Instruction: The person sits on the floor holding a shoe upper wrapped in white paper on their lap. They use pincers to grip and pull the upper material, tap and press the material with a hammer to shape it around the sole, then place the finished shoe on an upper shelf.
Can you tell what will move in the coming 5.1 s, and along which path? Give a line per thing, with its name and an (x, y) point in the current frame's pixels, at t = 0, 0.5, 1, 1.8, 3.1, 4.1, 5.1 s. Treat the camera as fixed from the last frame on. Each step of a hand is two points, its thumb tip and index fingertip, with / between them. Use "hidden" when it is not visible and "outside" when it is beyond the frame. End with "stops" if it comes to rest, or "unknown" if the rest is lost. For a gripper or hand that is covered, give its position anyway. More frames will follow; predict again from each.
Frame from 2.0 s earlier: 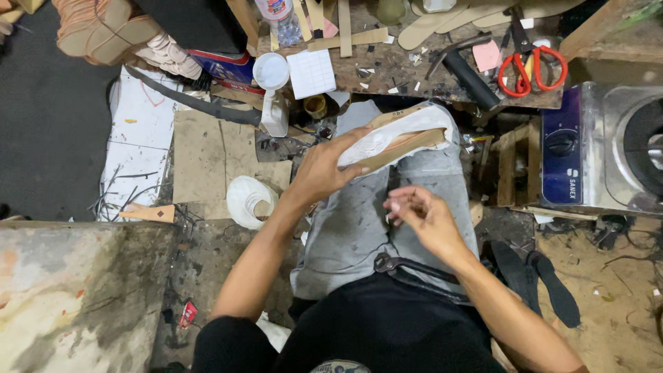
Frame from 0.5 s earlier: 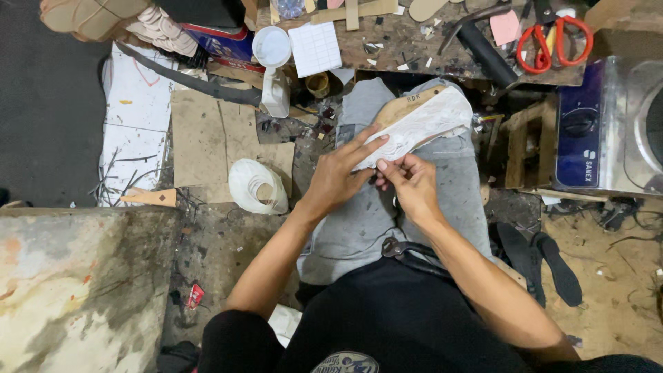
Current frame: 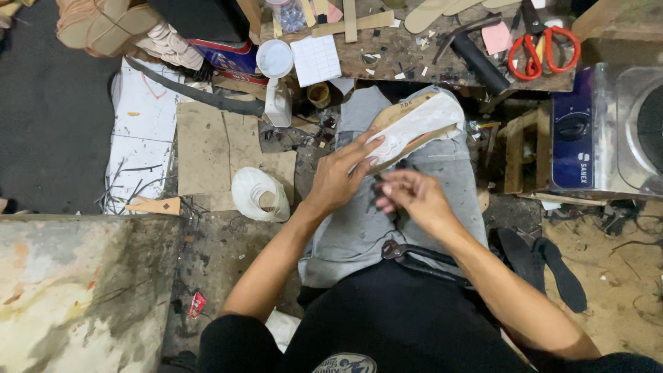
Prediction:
shoe last wrapped in white upper: (412, 127) (412, 130) (410, 130) (411, 126) (407, 121) (399, 122) (410, 147)
black metal pincers: (416, 259) (414, 242) (390, 188) (400, 178) (424, 152) (446, 139) (427, 262)
left hand: (371, 160)/(380, 137) (367, 165)/(378, 136) (365, 161)/(377, 139) (376, 158)/(384, 127) (395, 141)/(402, 106) (416, 129)/(414, 94) (375, 179)/(374, 138)
right hand: (385, 188)/(384, 184) (408, 263)/(417, 253) (403, 207)/(403, 192) (414, 195)/(414, 182) (434, 175)/(435, 158) (455, 159)/(456, 144) (465, 59)/(482, 44)

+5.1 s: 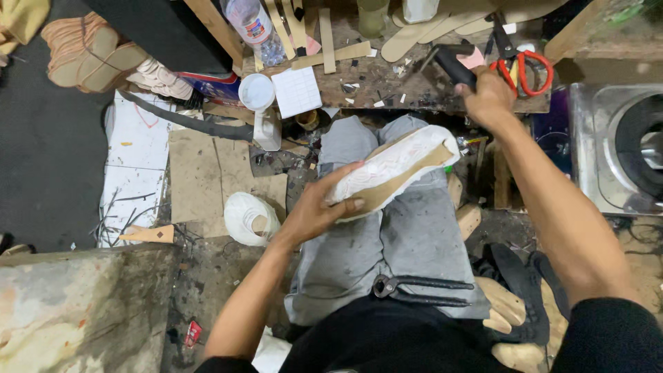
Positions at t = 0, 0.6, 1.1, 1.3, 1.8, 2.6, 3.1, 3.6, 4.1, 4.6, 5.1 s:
shoe last wrapped in white upper: (394, 171) (403, 172) (404, 171) (400, 169) (406, 161) (403, 167) (407, 175) (393, 163) (390, 168) (372, 165) (363, 156)
black metal pincers: (414, 290) (414, 290) (414, 290) (414, 290) (414, 290) (414, 290) (414, 290) (414, 290) (414, 290) (408, 286) (432, 257)
cobbler's hammer with black handle: (453, 65) (469, 204) (483, 227) (469, 221) (406, 224) (471, 203) (469, 87) (452, 81) stops
left hand: (361, 205)/(359, 163) (374, 201)/(376, 165) (374, 200)/(374, 163) (375, 206)/(373, 161) (372, 204)/(371, 159) (372, 205)/(369, 164) (415, 200)/(428, 151) (401, 153)/(388, 111) (389, 180)/(362, 115) (383, 185)/(342, 125) (378, 168)/(332, 107)
right hand: (445, 81)/(461, 66) (450, 217)/(458, 209) (455, 223)/(461, 213) (442, 227)/(450, 214) (415, 241)/(424, 222) (445, 204)/(450, 194) (465, 103)/(481, 99) (452, 99)/(450, 82) (403, 192)/(411, 156) (403, 290)/(407, 266) (416, 258)/(412, 253)

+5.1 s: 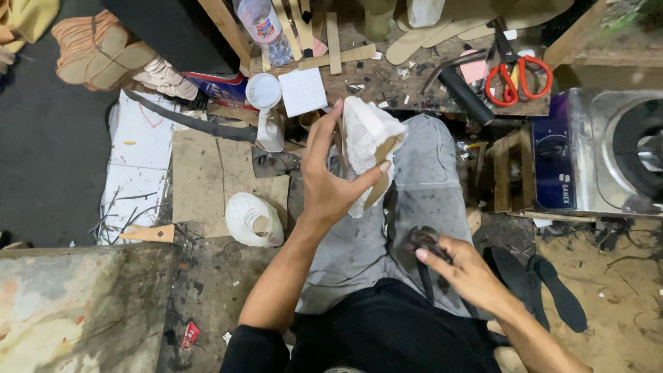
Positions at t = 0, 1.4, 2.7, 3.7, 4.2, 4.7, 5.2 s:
shoe last wrapped in white upper: (368, 153) (371, 169) (387, 171) (384, 173) (379, 170) (380, 175) (377, 176)
black metal pincers: (435, 255) (458, 66) stops
left hand: (382, 166)/(339, 105) (384, 162)/(396, 122) (419, 178)/(423, 135) (416, 180)/(415, 140) (412, 188)/(410, 140) (413, 184)/(415, 143) (409, 188)/(410, 146)
right hand: (418, 258)/(414, 253) (437, 74)/(448, 46) (431, 135)/(418, 135) (426, 141)/(414, 140) (418, 142)/(420, 149) (416, 144)/(417, 157) (413, 155)/(409, 159)

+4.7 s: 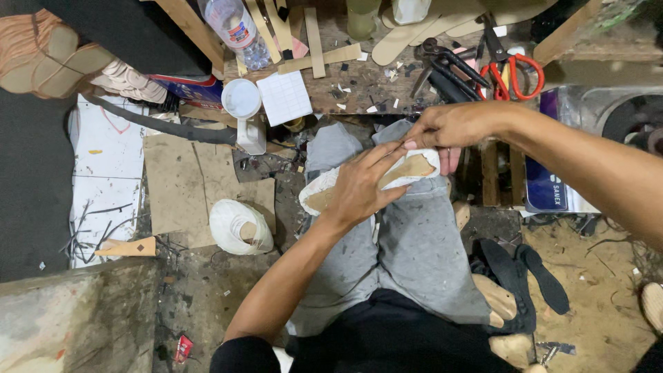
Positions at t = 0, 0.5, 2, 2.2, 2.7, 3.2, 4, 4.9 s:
shoe last wrapped in white upper: (371, 180) (368, 183) (352, 172) (355, 169) (357, 172) (353, 164) (355, 172) (381, 180)
cobbler's hammer with black handle: (445, 85) (445, 85) (496, 49) (470, 160) (394, 185) (385, 190) (400, 199) (504, 230)
left hand: (405, 189)/(406, 148) (401, 193)/(401, 151) (374, 183)/(362, 147) (375, 183)/(363, 147) (378, 184)/(362, 157) (368, 174)/(362, 141) (369, 179)/(363, 145) (401, 192)/(385, 157)
right hand: (406, 146)/(406, 158) (403, 158)/(398, 161) (461, 87)/(466, 73) (432, 176)/(449, 155) (392, 209)/(414, 190) (379, 204)/(401, 188) (394, 208)/(416, 190) (462, 217)/(471, 202)

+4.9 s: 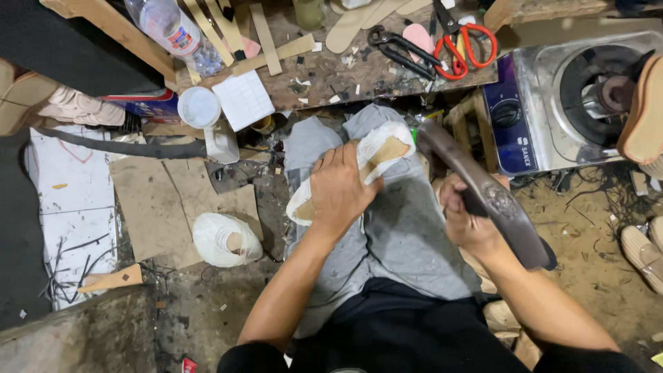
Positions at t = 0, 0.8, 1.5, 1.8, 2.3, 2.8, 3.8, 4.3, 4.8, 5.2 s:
shoe last wrapped in white upper: (357, 169) (354, 167) (351, 170) (360, 178) (372, 139) (354, 138) (339, 141) (339, 146) (339, 151) (341, 154)
cobbler's hammer with black handle: (481, 199) (424, 177) (442, 196) (453, 119) (412, 51) (418, 55) stops
left hand: (378, 178)/(357, 145) (378, 176)/(356, 142) (378, 180)/(355, 142) (390, 183)/(377, 136) (385, 164)/(357, 96) (346, 134)/(297, 104) (324, 161)/(293, 115) (324, 167)/(303, 123) (321, 178)/(309, 125) (317, 183)/(313, 132)
right hand: (440, 193)/(447, 176) (421, 190)/(432, 181) (418, 188)/(432, 175) (430, 135)/(434, 125) (414, 55)/(426, 37) (378, 176)/(376, 111) (366, 167)/(346, 116) (369, 171)/(345, 122) (371, 173)/(345, 126) (370, 174)/(344, 129)

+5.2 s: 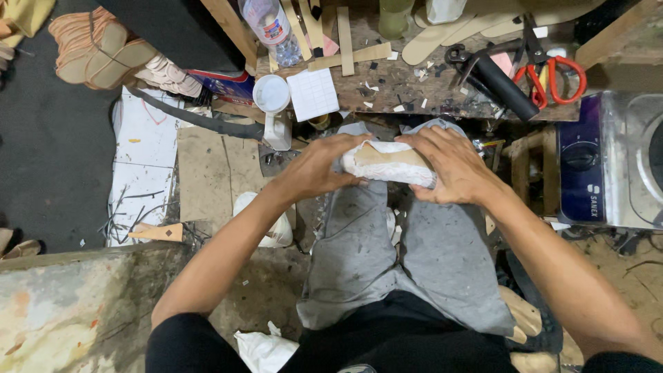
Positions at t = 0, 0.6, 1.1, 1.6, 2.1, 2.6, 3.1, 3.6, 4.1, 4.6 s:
shoe last wrapped in white upper: (392, 163) (392, 165) (405, 165) (422, 170) (427, 168) (427, 166) (429, 164) (426, 165) (411, 166) (406, 188)
cobbler's hammer with black handle: (495, 81) (495, 81) (495, 81) (517, 57) (427, 187) (492, 239) (405, 182) (411, 192) (463, 192) (482, 197)
left hand: (362, 186)/(370, 137) (357, 191)/(379, 141) (365, 189)/(374, 151) (395, 188)/(364, 150) (398, 181)/(367, 149) (396, 179)/(369, 150) (395, 177)/(367, 147) (390, 177)/(361, 148) (390, 180)/(365, 143) (407, 212)/(424, 154)
right hand: (416, 189)/(400, 140) (416, 191)/(401, 142) (422, 166)/(413, 123) (495, 67)/(514, 54) (414, 201)/(421, 197) (425, 216)/(425, 208) (399, 201)/(409, 195) (412, 203)/(422, 194) (433, 198)/(443, 189) (414, 205)/(455, 190)

